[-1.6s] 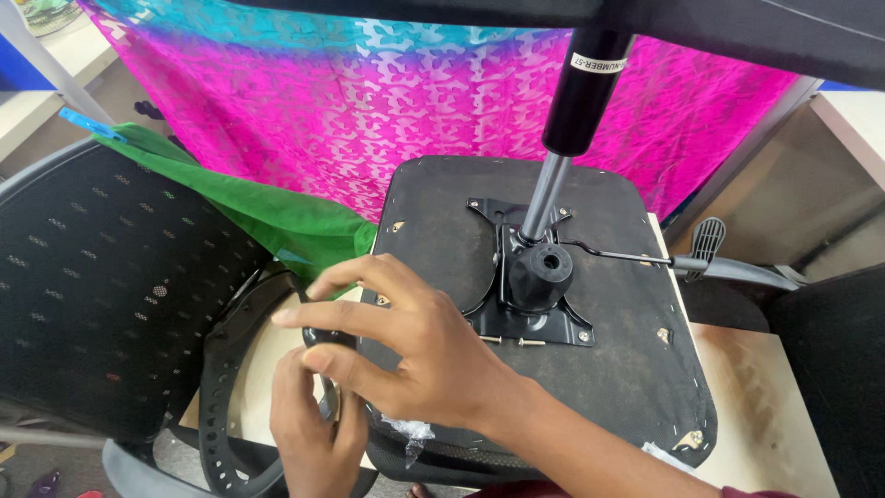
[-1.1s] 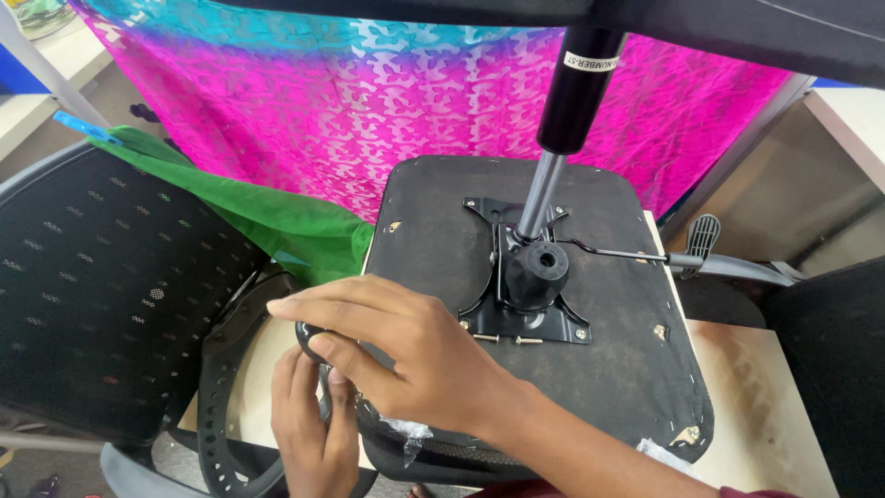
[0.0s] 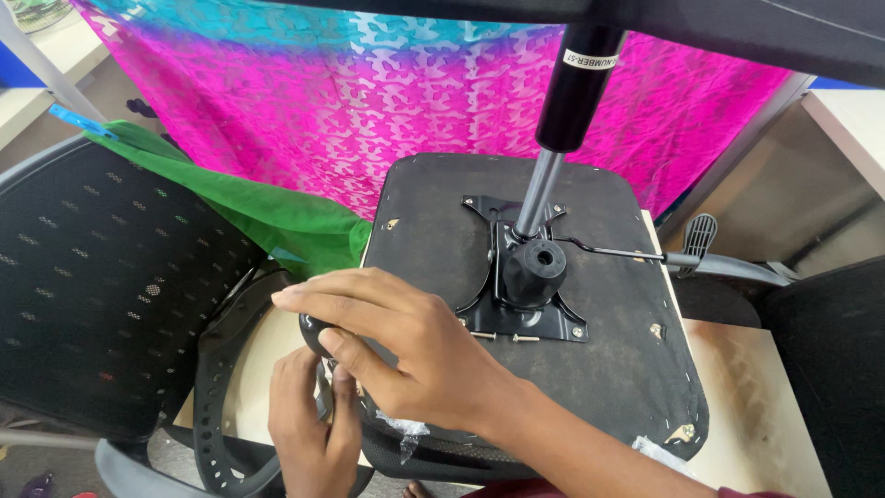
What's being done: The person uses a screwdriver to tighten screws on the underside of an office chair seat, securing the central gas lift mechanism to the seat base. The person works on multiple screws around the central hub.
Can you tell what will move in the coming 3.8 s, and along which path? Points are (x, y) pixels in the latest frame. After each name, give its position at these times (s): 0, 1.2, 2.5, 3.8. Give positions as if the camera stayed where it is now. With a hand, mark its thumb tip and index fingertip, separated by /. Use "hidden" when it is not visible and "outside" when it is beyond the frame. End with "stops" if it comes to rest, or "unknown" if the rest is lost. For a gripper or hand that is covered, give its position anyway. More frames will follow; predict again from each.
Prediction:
black-handled screwdriver: (319, 342) (328, 338) (348, 332) (341, 332)
right hand: (324, 339)/(288, 301) (332, 342)/(303, 301) (336, 341)/(320, 302) (334, 335)/(308, 299)

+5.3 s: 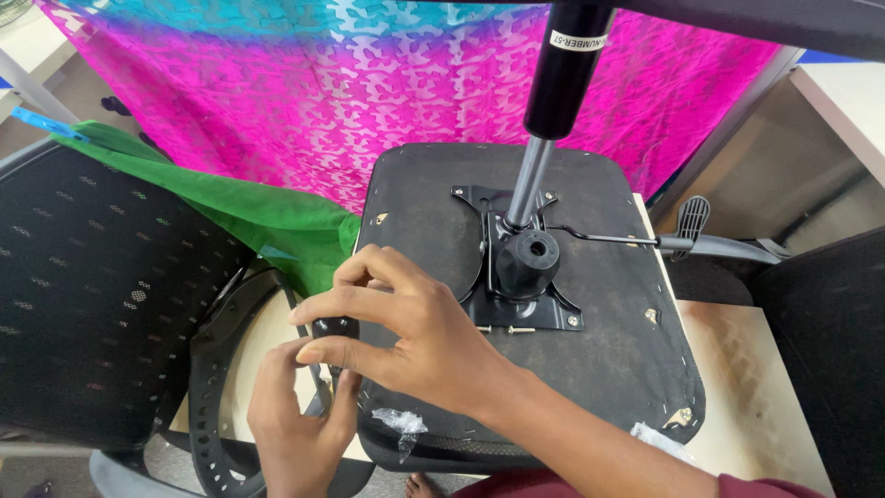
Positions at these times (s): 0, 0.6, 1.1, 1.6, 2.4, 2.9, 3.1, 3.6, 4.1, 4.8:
black-handled screwdriver: (335, 335) (329, 335) (336, 335) (320, 332) (325, 333) (320, 333) (322, 338) (313, 347) (349, 317) (447, 215)
left hand: (350, 366)/(317, 340) (337, 368)/(309, 330) (350, 367)/(318, 339) (343, 360)/(330, 336) (336, 360)/(329, 336) (340, 362)/(331, 340) (354, 371)/(329, 344) (346, 382)/(322, 345) (324, 370)/(300, 367) (493, 337)/(487, 326)
right hand: (321, 355)/(311, 317) (316, 334)/(293, 302) (323, 357)/(309, 319) (322, 328)/(289, 292) (328, 328)/(293, 289) (314, 341)/(286, 299) (306, 362)/(302, 310) (301, 373)/(285, 327) (325, 326)/(333, 272) (436, 192)/(447, 157)

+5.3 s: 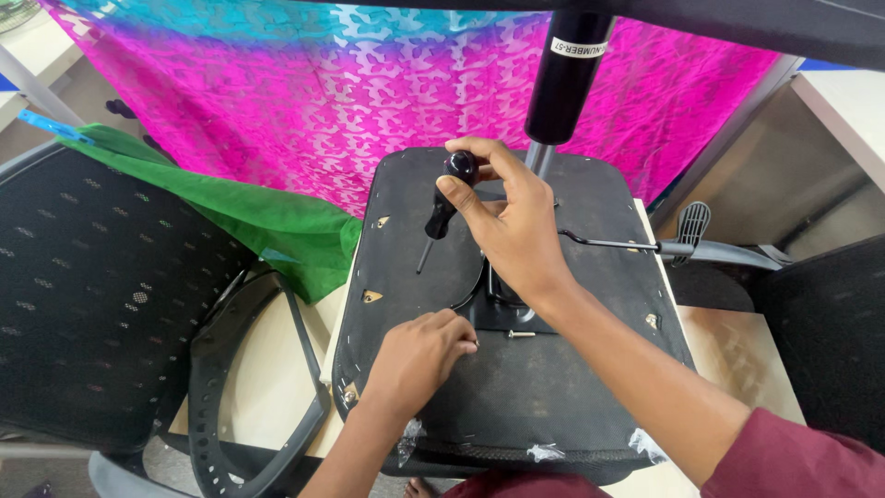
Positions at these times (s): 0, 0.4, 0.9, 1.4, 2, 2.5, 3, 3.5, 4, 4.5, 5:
black-handled screwdriver: (444, 208) (428, 185) (413, 161) (408, 156) (404, 156) (393, 155) (392, 147) (390, 145) (388, 143) stops
silver screw: (419, 279) (372, 237) (373, 218) (375, 216) (375, 219) stops
left hand: (472, 344)/(464, 339) (383, 236)/(373, 232) (374, 222)/(370, 214) (375, 225)/(375, 213) (379, 224)/(377, 211) (390, 224)/(372, 211) (405, 166)/(383, 154) (405, 157)/(388, 135) (398, 156)/(386, 130) (407, 167)/(369, 137) (392, 161)/(370, 144)
right hand: (439, 182)/(447, 146) (443, 166)/(457, 135) (416, 140)/(425, 110) (412, 129)/(420, 103) (409, 132)/(413, 105) (388, 127)/(380, 86) (379, 122)/(372, 84) (380, 121)/(368, 88) (386, 123)/(378, 81) (381, 126)/(378, 95) (371, 119)/(368, 87)

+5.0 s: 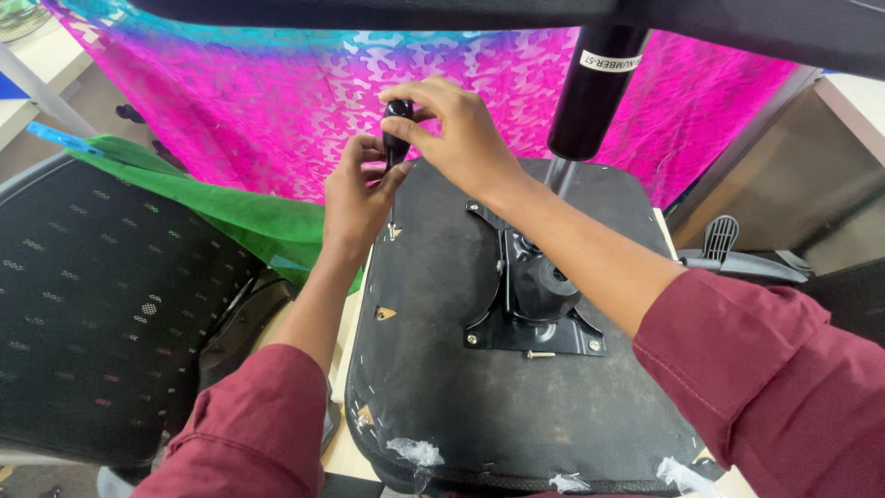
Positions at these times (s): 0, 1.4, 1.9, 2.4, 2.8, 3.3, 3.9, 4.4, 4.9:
left hand: (406, 167)/(384, 150) (409, 165)/(396, 146) (422, 180)/(383, 140) (409, 170)/(389, 151) (411, 165)/(390, 142) (415, 172)/(382, 122) (416, 169)/(397, 137) (423, 181)/(390, 136) (419, 172)/(398, 140)
right hand: (387, 126)/(384, 94) (396, 124)/(382, 93) (389, 137)/(384, 110) (390, 131)/(381, 103) (392, 129)/(377, 93) (386, 135)/(372, 104) (396, 128)/(379, 87) (400, 146)/(389, 112) (398, 138)/(388, 102)

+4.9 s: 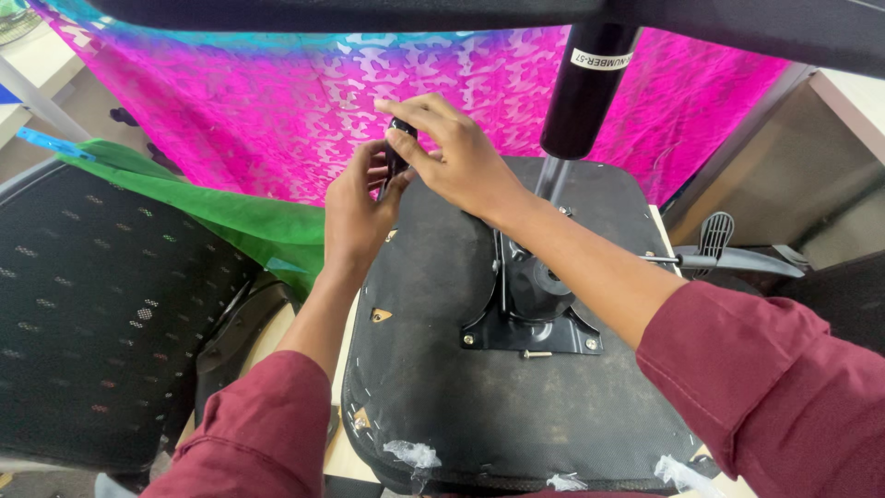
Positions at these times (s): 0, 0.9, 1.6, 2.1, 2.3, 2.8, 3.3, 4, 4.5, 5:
left hand: (414, 172)/(392, 140) (418, 178)/(388, 131) (407, 179)/(381, 136) (421, 187)/(384, 141) (409, 179)/(391, 163) (417, 180)/(387, 145) (413, 187)/(378, 150) (409, 178)/(387, 147) (422, 187)/(381, 138) (413, 184)/(385, 170)
right hand: (391, 139)/(380, 102) (388, 138)/(371, 96) (390, 141)/(371, 88) (391, 147)/(382, 117) (397, 129)/(380, 93) (393, 141)/(383, 98) (397, 150)/(384, 110) (392, 142)/(370, 97) (398, 152)/(391, 119) (398, 149)/(388, 111)

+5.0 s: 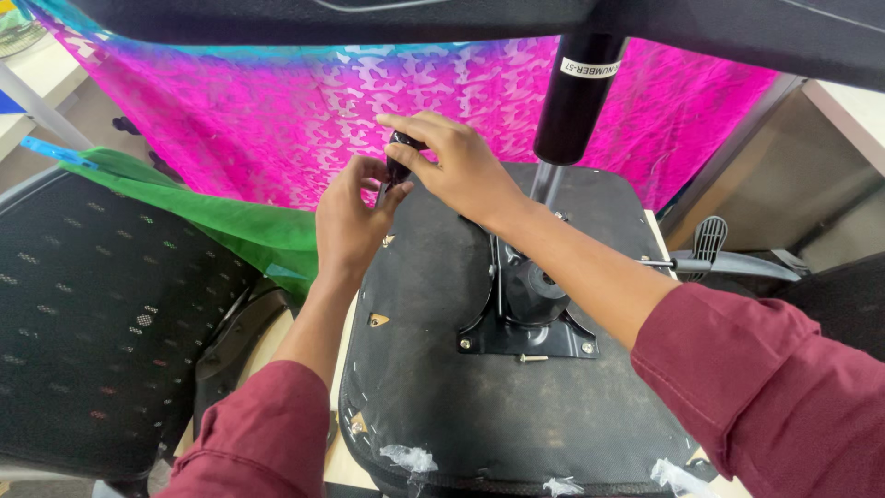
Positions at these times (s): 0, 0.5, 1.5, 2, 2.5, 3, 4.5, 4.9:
black-handled screwdriver: (396, 172) (395, 169) (396, 173) (393, 174) (386, 173) (390, 181) (398, 181) (391, 189)
left hand: (408, 190)/(382, 176) (408, 180)/(387, 160) (412, 192)/(378, 169) (403, 191)/(380, 174) (409, 186)/(386, 166) (408, 197)/(374, 158) (408, 197)/(383, 185) (411, 200)/(376, 172)
right hand: (393, 155)/(383, 118) (395, 145)/(379, 95) (390, 156)/(393, 124) (391, 162)/(387, 135) (375, 152)/(365, 103) (382, 155)/(372, 127) (388, 172)/(391, 144) (386, 185)/(388, 152)

